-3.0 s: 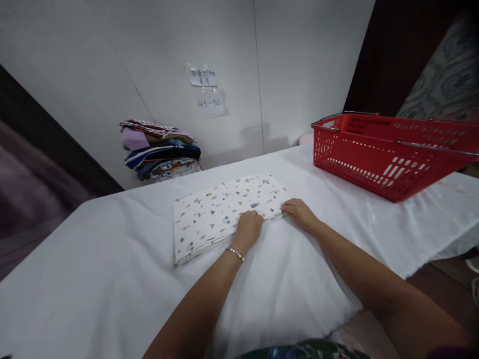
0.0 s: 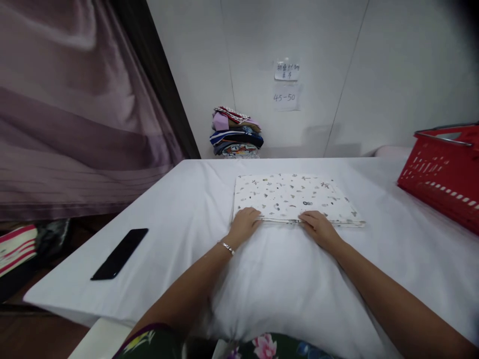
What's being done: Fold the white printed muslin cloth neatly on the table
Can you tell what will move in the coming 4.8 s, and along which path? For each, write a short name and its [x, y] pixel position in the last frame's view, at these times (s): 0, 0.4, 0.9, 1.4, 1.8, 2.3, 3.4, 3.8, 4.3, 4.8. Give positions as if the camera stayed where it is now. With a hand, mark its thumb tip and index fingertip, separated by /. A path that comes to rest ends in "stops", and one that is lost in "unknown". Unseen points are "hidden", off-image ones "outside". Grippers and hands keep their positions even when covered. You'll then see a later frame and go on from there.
right hand: [302, 223]/[297, 219] [292, 220]/[288, 219] [292, 221]/[286, 220] [290, 219]/[285, 219] [290, 215]/[287, 217] [289, 215]/[285, 217] [291, 216]/[287, 219] [292, 217]/[287, 219] [287, 222]/[284, 220] [288, 223]/[284, 221]

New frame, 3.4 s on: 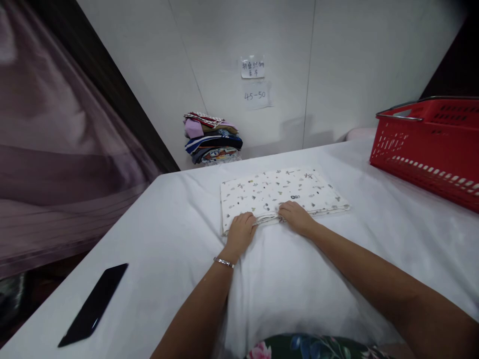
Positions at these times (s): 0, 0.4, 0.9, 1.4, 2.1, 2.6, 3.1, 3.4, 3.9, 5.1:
left hand: [255, 225]/[257, 222] [252, 225]/[259, 219] [255, 228]/[261, 221] [256, 229]/[259, 229] [232, 233]/[239, 229] [221, 239]/[230, 229] [221, 229]/[220, 239] [226, 231]/[222, 239] [222, 227]/[222, 236] [225, 232]/[221, 235]
right hand: [283, 215]/[279, 218] [283, 215]/[280, 218] [280, 221]/[276, 219] [281, 222]/[276, 221] [274, 226]/[269, 226] stops

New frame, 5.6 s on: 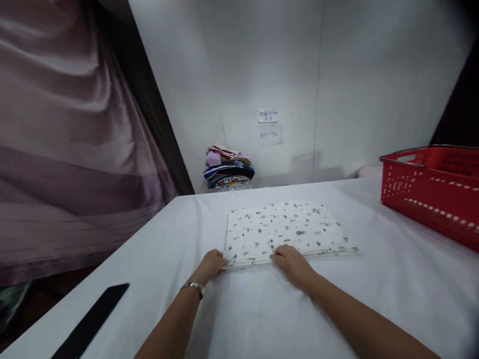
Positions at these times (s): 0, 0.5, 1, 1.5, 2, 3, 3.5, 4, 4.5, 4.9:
white printed muslin cloth: [284, 230] [281, 231] [275, 233] [276, 234] [282, 234] [278, 237] [280, 238] [278, 231] stops
left hand: [226, 262]/[225, 260] [227, 255]/[224, 259] [224, 260]/[220, 253] [220, 261]/[217, 252] [224, 247]/[216, 243] [257, 215]/[249, 209] [257, 214]/[249, 208] [260, 243]/[259, 230] [263, 263]/[264, 254] [261, 258]/[265, 255]
right hand: [276, 260]/[270, 261] [276, 259]/[270, 261] [302, 226]/[299, 218] [309, 220]/[310, 211] [297, 213]/[297, 208] [274, 212]/[275, 205] [302, 208]/[304, 202] [314, 234]/[312, 223] [321, 250]/[313, 247] [317, 252]/[311, 250]

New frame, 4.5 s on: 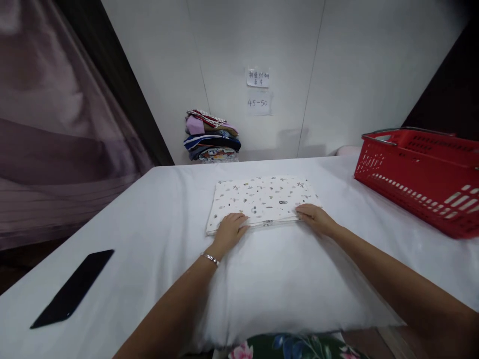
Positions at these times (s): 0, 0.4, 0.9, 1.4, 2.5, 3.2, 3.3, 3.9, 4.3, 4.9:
right hand: [300, 215]/[293, 213] [296, 216]/[291, 215] [297, 221]/[291, 218] [297, 218]/[290, 216] [296, 217]/[290, 217] [304, 218]/[293, 213] [305, 217]/[293, 212] [315, 221]/[304, 217] [273, 232]/[264, 217] [248, 217]/[242, 206]

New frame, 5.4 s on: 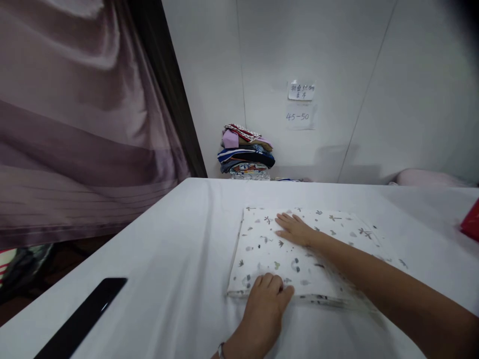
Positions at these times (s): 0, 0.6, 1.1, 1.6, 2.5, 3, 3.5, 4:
white printed muslin cloth: [311, 250] [308, 252] [298, 251] [293, 249] [312, 252] [316, 254] [313, 252] [320, 255]
left hand: [281, 299]/[292, 295] [273, 296]/[289, 289] [263, 298]/[287, 286] [261, 296]/[286, 286] [274, 300]/[290, 296] [283, 302]/[288, 298] [280, 306]/[291, 294] [276, 303]/[289, 296]
right hand: [275, 232]/[272, 218] [265, 230]/[261, 217] [291, 226]/[287, 213] [328, 223]/[328, 212] [313, 254]/[309, 234] [239, 237]/[242, 222] [243, 235]/[247, 219] [274, 254]/[275, 235]

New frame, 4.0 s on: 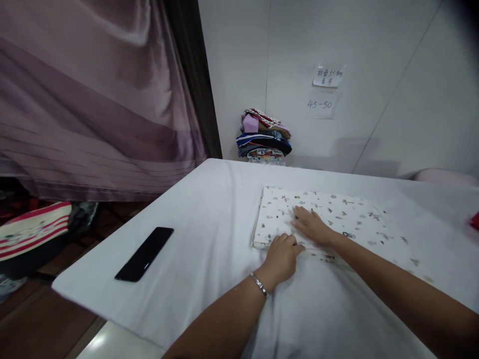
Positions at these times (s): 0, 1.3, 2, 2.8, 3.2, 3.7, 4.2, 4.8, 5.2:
white printed muslin cloth: [333, 224] [339, 229] [335, 230] [333, 229] [331, 226] [329, 223] [329, 222] [331, 224] [369, 199]
left hand: [293, 255]/[304, 252] [254, 249]/[260, 241] [254, 246]/[252, 247] [255, 244]/[252, 246] [256, 238]/[251, 235] [258, 230]/[254, 224] [260, 228]/[259, 217] [260, 235]/[267, 229] [267, 160]/[265, 156]
right hand: [292, 222]/[292, 209] [291, 255]/[283, 245] [263, 242]/[261, 243] [259, 242]/[258, 244] [266, 246]/[261, 245] [301, 256]/[297, 235] [386, 264]/[361, 244] [428, 250]/[409, 238] outside

